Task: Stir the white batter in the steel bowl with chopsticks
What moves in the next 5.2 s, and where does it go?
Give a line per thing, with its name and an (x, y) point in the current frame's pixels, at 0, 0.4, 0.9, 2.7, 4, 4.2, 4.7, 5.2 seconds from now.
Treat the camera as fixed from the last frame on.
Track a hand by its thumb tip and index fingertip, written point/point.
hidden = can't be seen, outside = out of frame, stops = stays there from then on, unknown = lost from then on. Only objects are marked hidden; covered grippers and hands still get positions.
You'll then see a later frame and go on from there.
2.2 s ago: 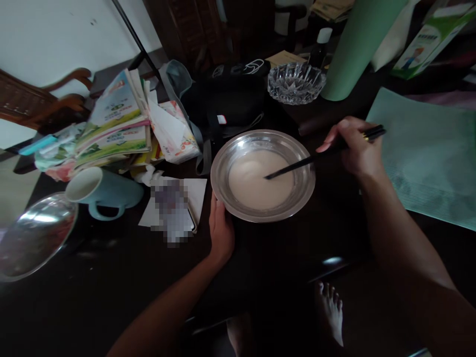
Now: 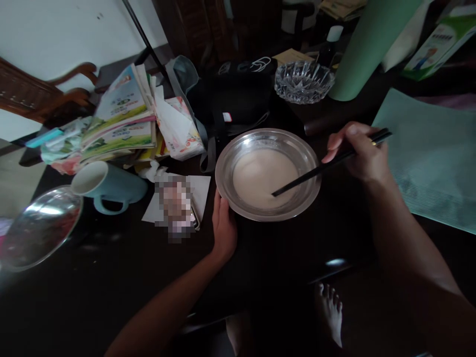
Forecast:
pair of black chopsticks: (332, 164) (331, 162) (319, 167) (312, 168) (307, 162) (335, 156) (322, 161) (309, 167)
right hand: (342, 127)/(329, 148) (343, 127)/(328, 147) (331, 137)/(321, 153) (325, 140)/(316, 155) (317, 145)/(309, 156) (344, 125)/(331, 144) unknown

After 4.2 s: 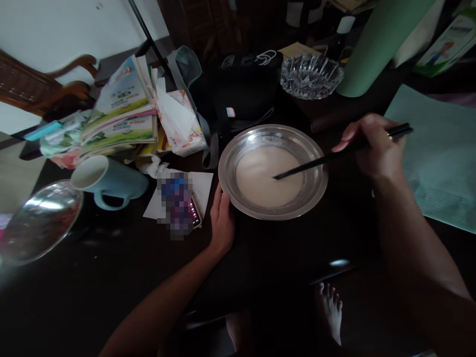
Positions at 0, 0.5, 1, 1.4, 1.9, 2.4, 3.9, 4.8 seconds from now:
pair of black chopsticks: (343, 154) (329, 159) (316, 165) (314, 165) (318, 157) (335, 150) (319, 165) (316, 164)

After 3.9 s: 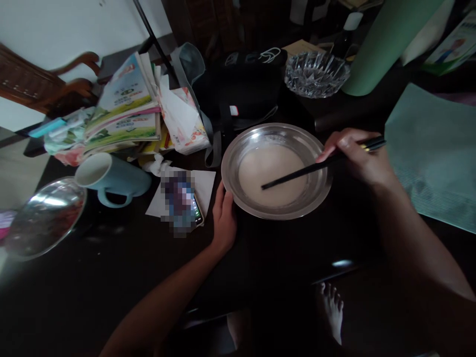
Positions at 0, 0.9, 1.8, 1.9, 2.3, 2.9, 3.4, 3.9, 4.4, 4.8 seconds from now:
pair of black chopsticks: (324, 165) (321, 163) (323, 156) (343, 150) (335, 151) (331, 162) (317, 165) (315, 158) (328, 153) (330, 155)
right hand: (338, 137)/(328, 153) (335, 141)/(325, 154) (340, 133)/(328, 147) (359, 121)/(343, 140) (352, 123)/(338, 142) (354, 124)/(336, 146) (339, 133)/(327, 149) (337, 134)/(326, 146) (352, 124)/(336, 140) (352, 123)/(336, 141)

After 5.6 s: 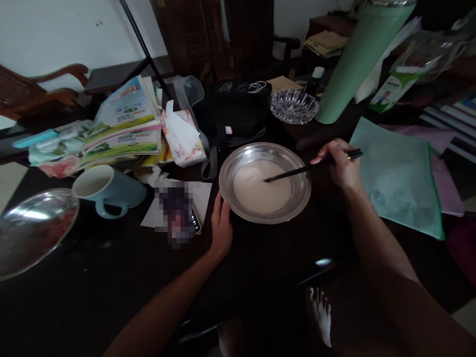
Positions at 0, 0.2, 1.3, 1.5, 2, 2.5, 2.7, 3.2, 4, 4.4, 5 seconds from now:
pair of black chopsticks: (313, 167) (304, 178) (319, 170) (300, 176) (302, 171) (315, 169) (303, 177) (301, 170) (300, 173) (299, 176) (316, 174)
right hand: (326, 144)/(317, 158) (316, 152)/(309, 166) (332, 143)/(320, 156) (315, 153)/(308, 162) (318, 151)/(310, 161) (326, 144)/(316, 160) (317, 153)/(309, 165) (317, 151)/(310, 162) (315, 153)/(308, 163) (313, 154)/(306, 164) (327, 145)/(317, 160)

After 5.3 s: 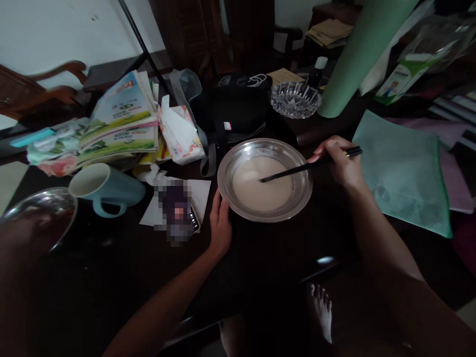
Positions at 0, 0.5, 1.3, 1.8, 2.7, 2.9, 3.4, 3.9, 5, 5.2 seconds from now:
pair of black chopsticks: (311, 166) (318, 171) (317, 172) (307, 174) (302, 168) (322, 166) (314, 172) (299, 173) (318, 173) (304, 164)
right hand: (324, 143)/(315, 156) (330, 141)/(319, 156) (331, 141)/(318, 157) (322, 147)/(312, 159) (314, 149)/(306, 160) (334, 138)/(322, 154) (325, 144)/(315, 159) (314, 150)/(306, 161) (329, 141)/(318, 156) (319, 145)/(311, 158)

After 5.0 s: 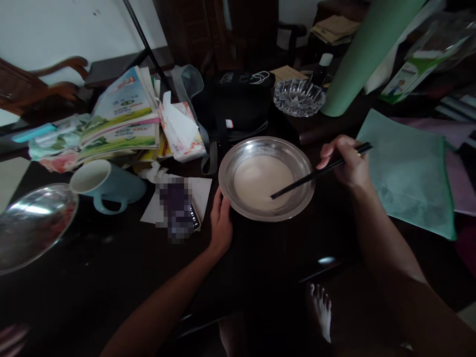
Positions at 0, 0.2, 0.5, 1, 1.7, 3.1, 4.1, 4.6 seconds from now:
pair of black chopsticks: (321, 172) (307, 163) (304, 171) (306, 165) (304, 171) (321, 164) (303, 169) (310, 164)
right hand: (334, 139)/(322, 155) (323, 144)/(315, 156) (320, 147)/(311, 160) (322, 145)/(313, 157) (319, 148)/(311, 159) (333, 137)/(323, 152) (319, 146)/(311, 155) (325, 143)/(315, 154)

